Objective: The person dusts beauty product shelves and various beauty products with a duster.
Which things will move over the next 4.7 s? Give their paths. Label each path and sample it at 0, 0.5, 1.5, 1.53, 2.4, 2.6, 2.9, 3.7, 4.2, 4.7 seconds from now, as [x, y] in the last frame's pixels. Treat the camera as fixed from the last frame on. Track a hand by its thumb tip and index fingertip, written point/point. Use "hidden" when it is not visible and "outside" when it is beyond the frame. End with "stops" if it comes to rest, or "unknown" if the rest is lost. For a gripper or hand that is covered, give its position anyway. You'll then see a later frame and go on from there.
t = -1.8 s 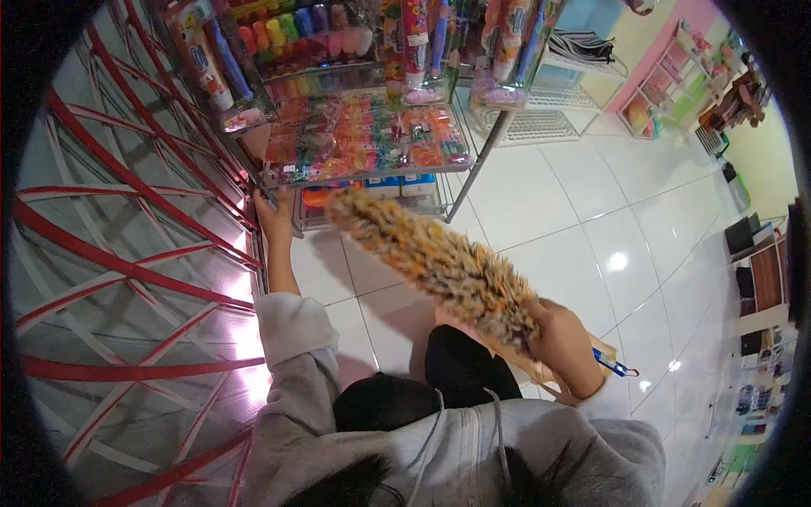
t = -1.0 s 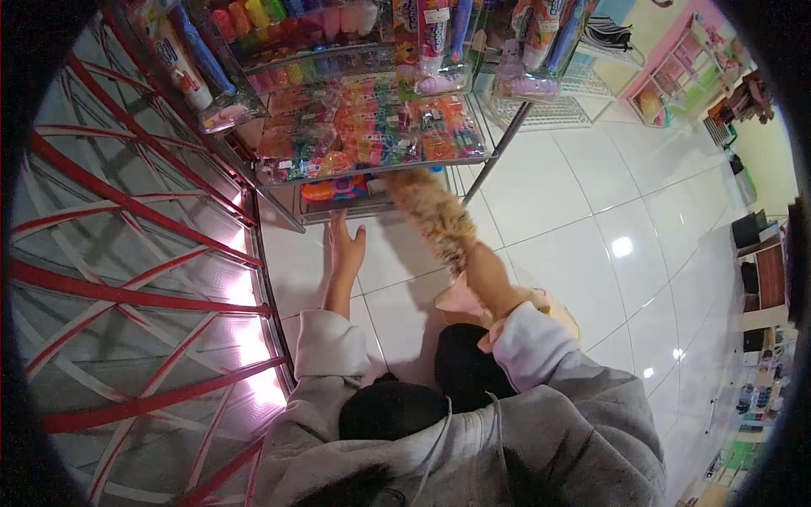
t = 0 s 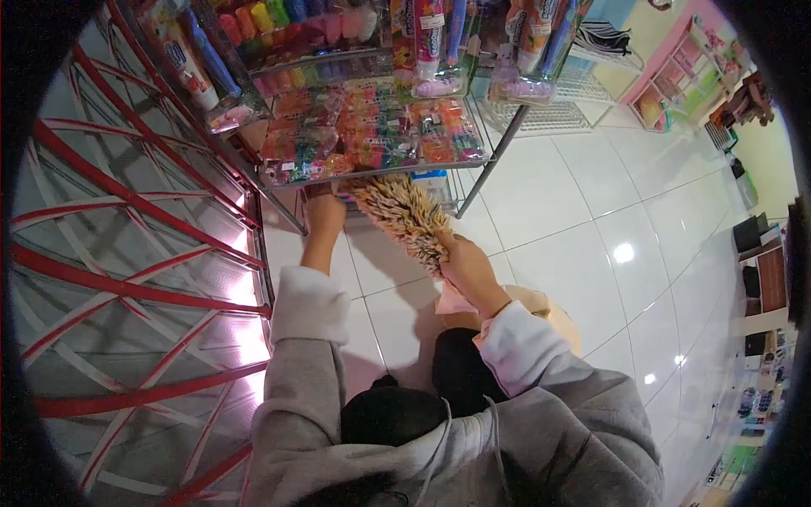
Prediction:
fluffy brown duster with blue handle: [405, 215] [404, 209] [411, 218] [409, 217] [441, 224] [451, 230] [464, 241] [556, 331] [579, 315] [786, 252]
left hand: [338, 198]/[330, 177] [326, 182]/[319, 168] [330, 202]/[337, 198] [330, 204]/[337, 199] [338, 173]/[340, 158] [345, 191]/[340, 175] [364, 225]/[355, 200] [470, 304]/[472, 278] [497, 309]/[484, 293] [748, 276]/[745, 159]
right hand: [444, 259]/[438, 230] [436, 242]/[430, 226] [446, 252]/[444, 240] [451, 252]/[449, 242] [470, 263]/[470, 254] [473, 275]/[474, 262] [522, 302]/[518, 274] [622, 374]/[619, 335] [647, 330]/[637, 304] unknown

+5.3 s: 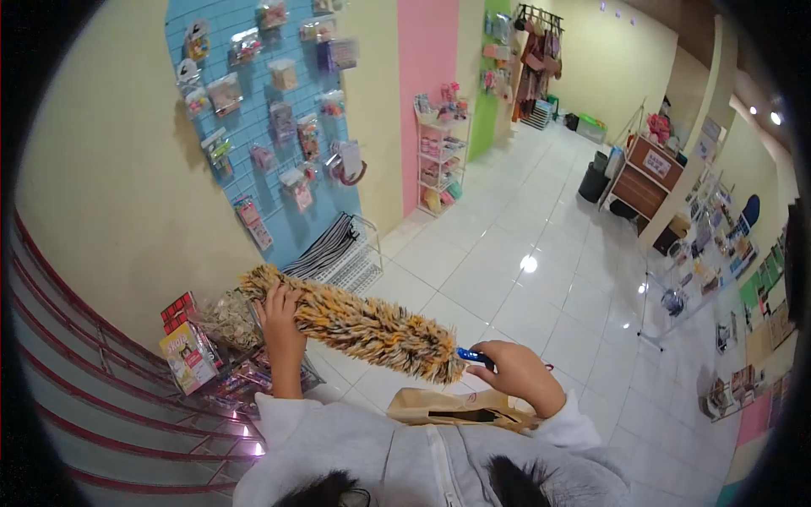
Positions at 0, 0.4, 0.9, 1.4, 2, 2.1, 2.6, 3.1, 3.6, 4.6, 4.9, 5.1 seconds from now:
fluffy brown duster with blue handle: [361, 328] [403, 301] [504, 170] [561, 130] [548, 110] [543, 112] [547, 101] [558, 115] [577, 91] [590, 91] stops
left hand: [293, 325]/[299, 296] [327, 299]/[340, 272] [368, 194]/[371, 174] [414, 161]/[425, 144] [436, 128]/[442, 121] [437, 128]/[442, 121] [476, 103]/[482, 99] [506, 94]/[510, 93] [517, 90]/[518, 89] [555, 82]/[556, 82] stops
right hand: [475, 367]/[479, 357] [508, 337]/[519, 339] [560, 230]/[568, 238] [572, 183]/[574, 191] [550, 143]/[549, 145] [550, 139]/[551, 141] [547, 124]/[549, 124] [563, 121]/[561, 123] [581, 107]/[583, 108] [589, 102]/[587, 103] stops

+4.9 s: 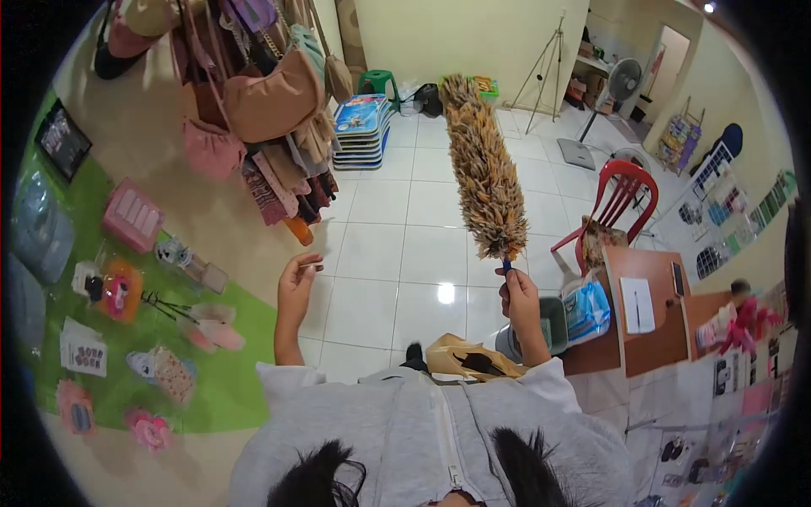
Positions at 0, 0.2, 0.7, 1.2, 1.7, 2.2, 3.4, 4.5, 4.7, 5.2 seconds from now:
fluffy brown duster with blue handle: [485, 171] [484, 144] [480, 97] [453, 70] [414, 47] [391, 57] [363, 116] [359, 124] stops
left hand: [310, 266]/[316, 257] [294, 206]/[300, 202] [378, 107]/[382, 102] [372, 84]/[371, 79] [371, 74]/[370, 72] [371, 73]/[369, 71] [369, 129]/[358, 129] [369, 133]/[356, 140] stops
right hand: [511, 271]/[497, 273] [508, 225]/[499, 227] [501, 140]/[498, 145] [477, 92]/[475, 97] [435, 62]/[432, 66] [413, 68]/[412, 71] [390, 108]/[392, 109] [388, 114]/[389, 116] [389, 112]/[391, 114] [394, 111]/[396, 112]

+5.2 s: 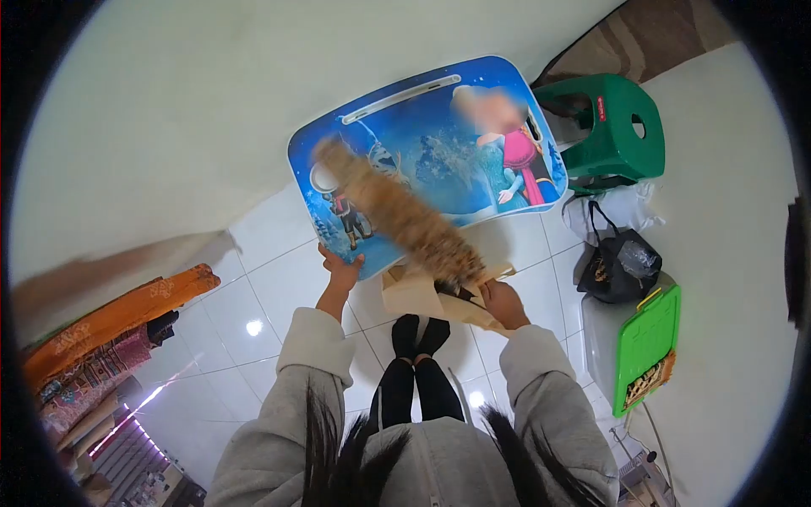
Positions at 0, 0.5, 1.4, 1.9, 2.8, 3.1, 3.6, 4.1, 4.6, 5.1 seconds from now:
fluffy brown duster with blue handle: [400, 215] [643, 208] [648, 214] [654, 354] [641, 384] [628, 365] [629, 395] [632, 438] hidden hidden
left hand: [363, 257]/[317, 242] [367, 258]/[333, 230] [448, 251]/[436, 211] [503, 285]/[506, 243] [627, 342]/[644, 323] [631, 338]/[648, 327] [623, 341]/[644, 329] [634, 401]/[651, 395] outside/[672, 502] unknown
right hand: [483, 282]/[486, 283] [567, 268]/[552, 274] [604, 287]/[591, 290] [603, 374]/[588, 372] [606, 406]/[599, 405] [595, 409]/[585, 411] [601, 404]/[592, 402] [603, 441]/[598, 440] outside unknown

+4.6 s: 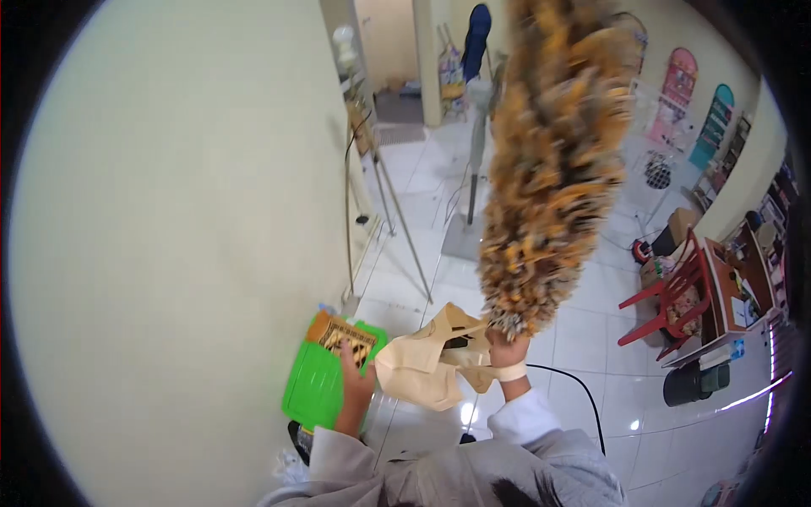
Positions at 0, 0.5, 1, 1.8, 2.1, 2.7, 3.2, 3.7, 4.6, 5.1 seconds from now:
fluffy brown duster with blue handle: [551, 165] [773, 226] [698, 164] [678, 126] [620, 102] [542, 81] [512, 87] [511, 83] [524, 92] [529, 119]
left hand: [374, 364]/[348, 338] [364, 284]/[315, 255] [452, 158]/[435, 146] [553, 105]/[549, 97] [564, 106]/[562, 100] [551, 82]/[541, 71] [543, 80]/[543, 74] [535, 78]/[524, 72] stops
right hand: [500, 320]/[498, 317] [729, 233]/[705, 189] [687, 228]/[677, 237] [672, 164]/[669, 166] [639, 140]/[639, 146] [584, 109]/[586, 113] [549, 123]/[551, 129] [551, 119]/[555, 126] [550, 126]/[554, 133] [545, 139]/[549, 146]

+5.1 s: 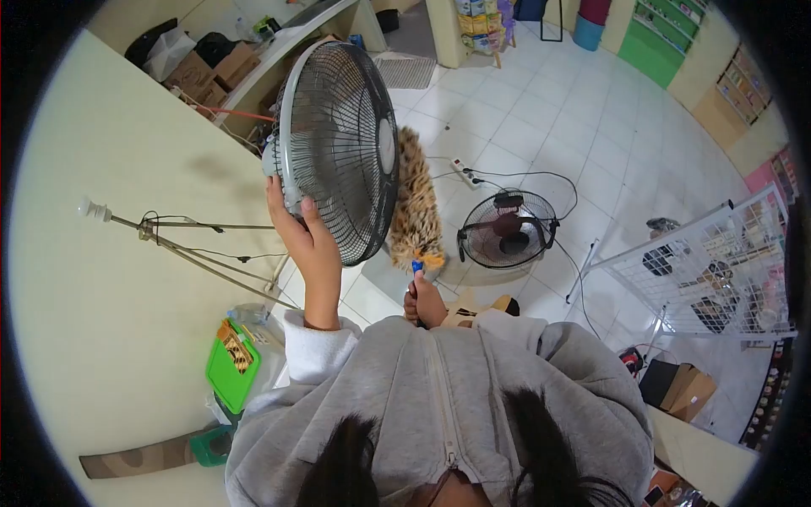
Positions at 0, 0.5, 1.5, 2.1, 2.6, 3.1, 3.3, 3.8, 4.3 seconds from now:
fluffy brown duster with blue handle: [416, 203] [406, 232] [467, 204] [595, 152] [594, 195] [622, 241] [617, 248] [543, 220] [538, 214]
grey pedestal fan: [333, 155] [336, 153] [322, 162] [297, 187] stops
left hand: [306, 200]/[279, 180] [300, 202]/[274, 181] [303, 204]/[253, 201] [456, 185]/[433, 154] [475, 219]/[458, 187] [481, 262]/[475, 241] [480, 258]/[470, 242] [473, 225]/[461, 218] [479, 230]/[467, 224]
right hand: [419, 270]/[414, 292] [407, 272]/[404, 294] [467, 257]/[462, 276] [587, 242]/[581, 256] [603, 275]/[599, 287] [602, 309]/[599, 311] [587, 308]/[584, 309] [551, 278]/[552, 281] [548, 271]/[549, 270]

